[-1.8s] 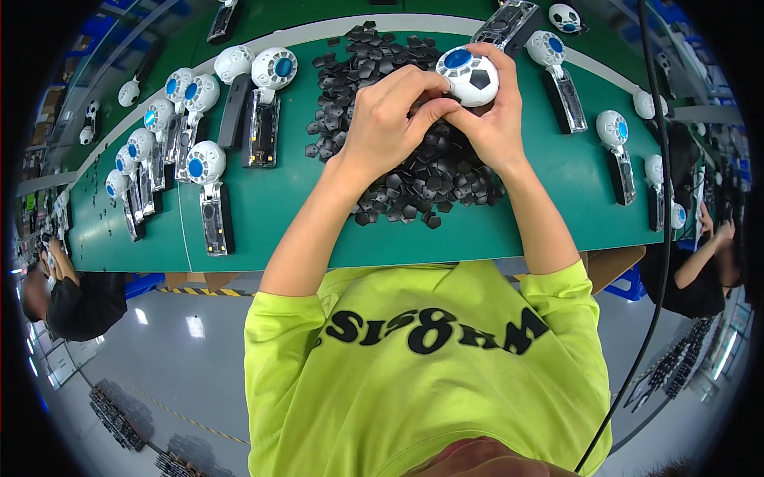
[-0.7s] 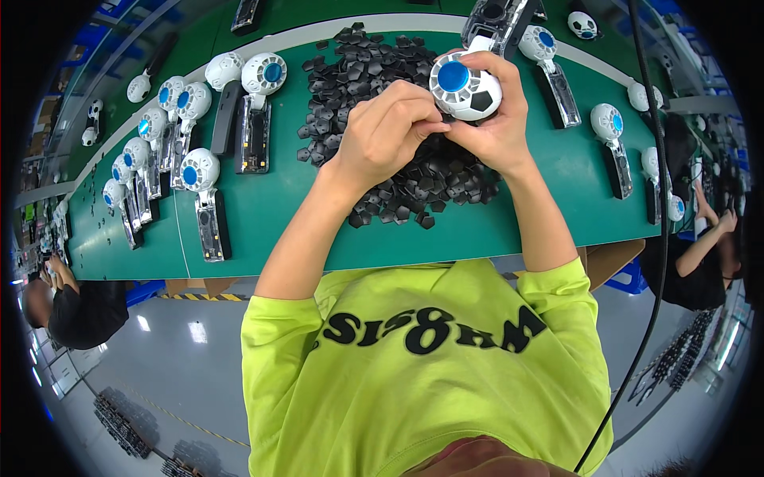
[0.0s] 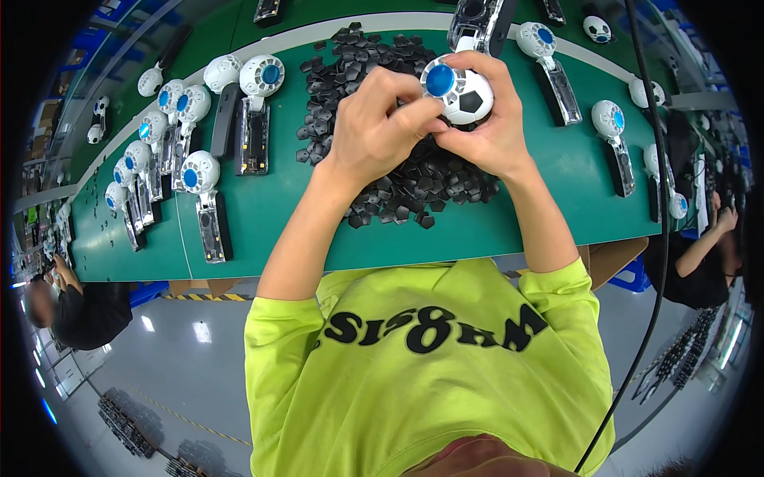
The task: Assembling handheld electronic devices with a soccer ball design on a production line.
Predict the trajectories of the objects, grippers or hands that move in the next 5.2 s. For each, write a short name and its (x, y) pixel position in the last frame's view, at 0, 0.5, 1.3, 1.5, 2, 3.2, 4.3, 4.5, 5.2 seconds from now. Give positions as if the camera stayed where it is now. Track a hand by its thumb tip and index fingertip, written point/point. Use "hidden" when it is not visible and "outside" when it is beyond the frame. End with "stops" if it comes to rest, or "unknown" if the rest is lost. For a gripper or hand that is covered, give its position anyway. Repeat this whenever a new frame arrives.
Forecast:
soccer ball handheld fan: (468, 64) (469, 63) (465, 76) (447, 5) outside stops
soccer ball handheld fan: (269, 8) (269, 8) (269, 8) (269, 8) (269, 8) (269, 8) (498, 58) (526, 66) (363, 89)
left hand: (440, 110)/(430, 103) (435, 118)/(430, 110) (439, 129)/(448, 67) (415, 82)/(404, 28) (385, 80)/(390, 54) (405, 61)/(397, 64) (411, 112)/(403, 106) (404, 106)/(397, 103) (414, 98)/(423, 104)
right hand: (438, 131)/(445, 64) (434, 127)/(447, 63) (438, 132)/(437, 78) (443, 30)/outside outside/(580, 4) (622, 66)/(627, 52) (526, 110)/(539, 82) (528, 114)/(545, 91) (415, 116)/(416, 69)

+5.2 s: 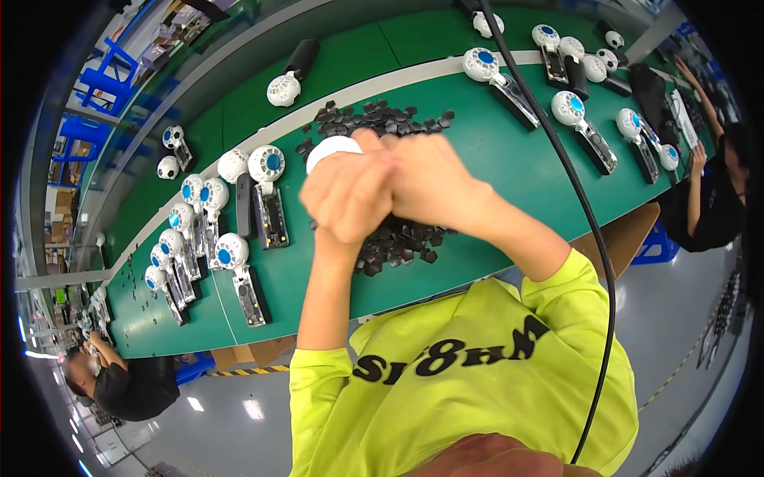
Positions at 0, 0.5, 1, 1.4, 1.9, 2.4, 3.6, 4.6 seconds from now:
soccer ball handheld fan: (346, 161) (375, 154) (448, 151) (453, 163) (449, 178) (452, 185) (451, 178) (438, 93)
left hand: (384, 158)/(390, 162) (296, 141)/(298, 139) (380, 154)/(373, 150) (406, 176)/(400, 171) (420, 178)/(409, 181) (410, 179)/(392, 184) (435, 200)/(412, 123) (393, 168)/(393, 147)
right hand: (396, 171)/(384, 132) (374, 205)/(353, 141) (400, 170)/(403, 114) (406, 198)/(409, 124) (401, 208)/(404, 137) (402, 216)/(398, 149) (406, 202)/(408, 148) (449, 94)/(450, 87)

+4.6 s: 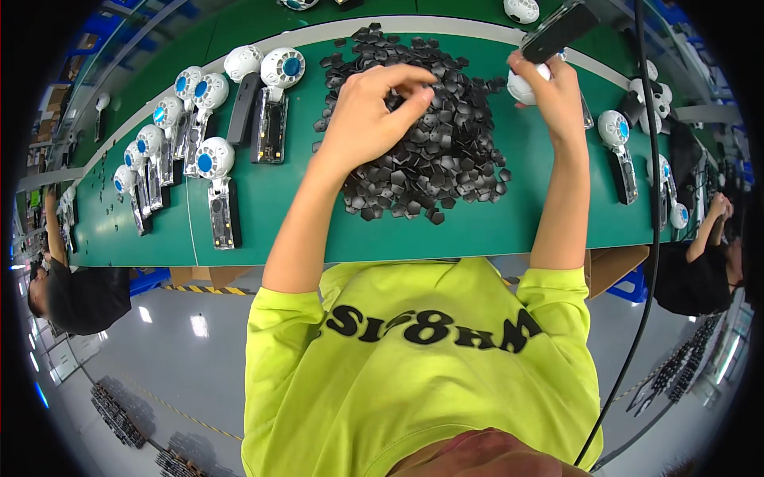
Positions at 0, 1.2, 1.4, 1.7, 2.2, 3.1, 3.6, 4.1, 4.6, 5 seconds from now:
soccer ball handheld fan: (544, 57) (511, 65) (512, 64) (521, 76) (518, 81) (512, 83) (497, 84) (492, 70) (495, 67) (490, 71)
left hand: (427, 112)/(434, 90) (433, 106)/(439, 100) (438, 113)/(445, 106) (450, 125)/(454, 122) (460, 130)/(454, 131) (464, 136)/(448, 129) (477, 162)/(468, 75) (409, 122)/(424, 106) (413, 109)/(428, 103) (436, 109)/(443, 108)
right hand: (513, 62)/(513, 55) (505, 74)/(494, 44) (480, 98)/(476, 63) (453, 157)/(470, 80) (445, 156)/(463, 86) (447, 132)/(463, 93) (446, 131)/(455, 96) (458, 111)/(467, 63) (460, 114)/(475, 58) (451, 131)/(477, 64)

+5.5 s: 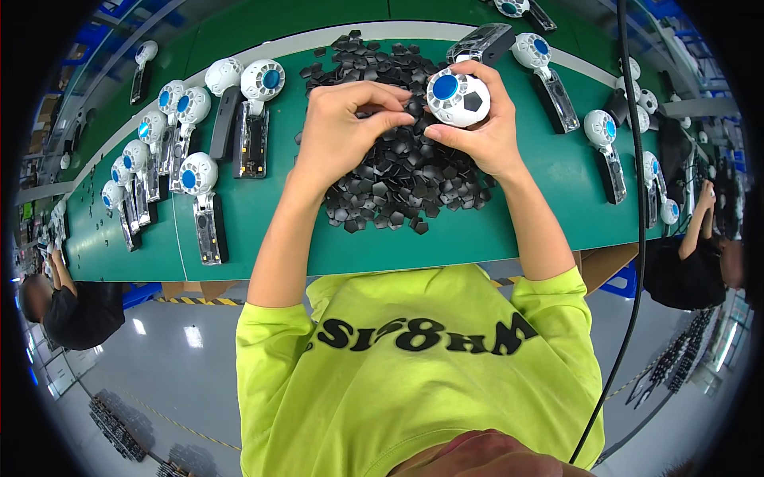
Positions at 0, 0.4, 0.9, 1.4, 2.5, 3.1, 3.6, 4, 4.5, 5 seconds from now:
soccer ball handheld fan: (468, 78) (462, 84) (457, 92) (440, 98) (529, 82) (515, 100) (512, 117) (507, 133) (506, 134) (497, 134)
left hand: (407, 120)/(402, 111) (426, 139)/(420, 134) (419, 133)/(409, 114) (418, 151)/(402, 109) (418, 125)/(424, 126) (419, 119)/(436, 111) (471, 159)/(468, 148) (473, 169)/(454, 152) (482, 169)/(462, 133) (481, 161)/(468, 106)
right hand: (428, 135)/(452, 69) (426, 145)/(434, 84) (422, 143)/(426, 96) (408, 155)/(417, 113) (506, 101)/(535, 47) (531, 96)/(505, 55) (510, 145)/(527, 67) (486, 179)/(521, 85) (465, 162)/(504, 82) (463, 166)/(497, 89)

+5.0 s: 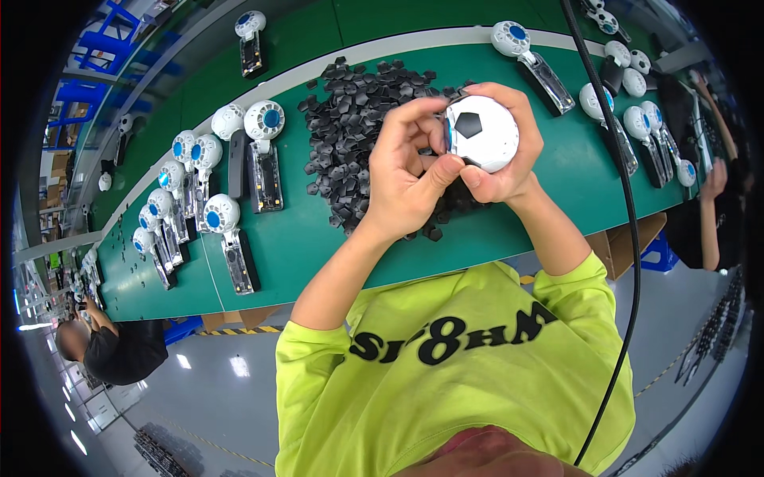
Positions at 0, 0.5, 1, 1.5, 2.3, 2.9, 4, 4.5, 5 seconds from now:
left hand: (470, 163)/(448, 112) (451, 151)/(464, 137) (454, 168)/(452, 170) (459, 178)/(453, 171) (464, 177)/(448, 169) (458, 178)/(446, 157) (469, 155)/(456, 93) (433, 157)/(429, 145) (427, 151)/(412, 149)
right hand: (455, 171)/(472, 89) (456, 160)/(460, 77) (454, 191)/(482, 89) (456, 190)/(479, 91) (454, 191)/(470, 100) (459, 186)/(479, 99) (458, 153)/(461, 88) (504, 58)/(464, 71) (504, 60)/(461, 76)

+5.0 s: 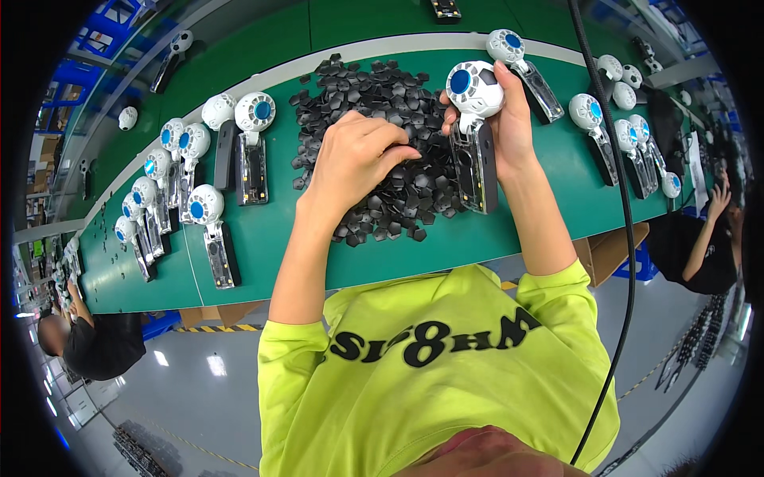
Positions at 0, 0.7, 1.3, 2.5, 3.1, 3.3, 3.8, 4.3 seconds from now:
soccer ball handheld fan: (474, 129) (457, 142) (449, 148) (418, 171) (427, 169) (429, 175) (282, 79) (321, 10)
soccer ball handheld fan: (445, 8) (445, 8) (445, 8) (445, 8) (445, 8) (445, 8) (445, 8) (555, 14)
left hand: (415, 151)/(401, 148) (432, 158)/(406, 147) (449, 158)/(439, 153) (423, 166)/(423, 113) (436, 184)/(440, 115) (432, 189)/(428, 114) (283, 78)/(206, 56) outside/(296, 10)
right hand: (498, 65)/(454, 79) (482, 78)/(434, 92) (469, 87)/(439, 99) (404, 191)/(386, 125) (409, 223)/(400, 119) (410, 231)/(397, 122) (472, 87)/(442, 28) (561, 39)/(571, 28)

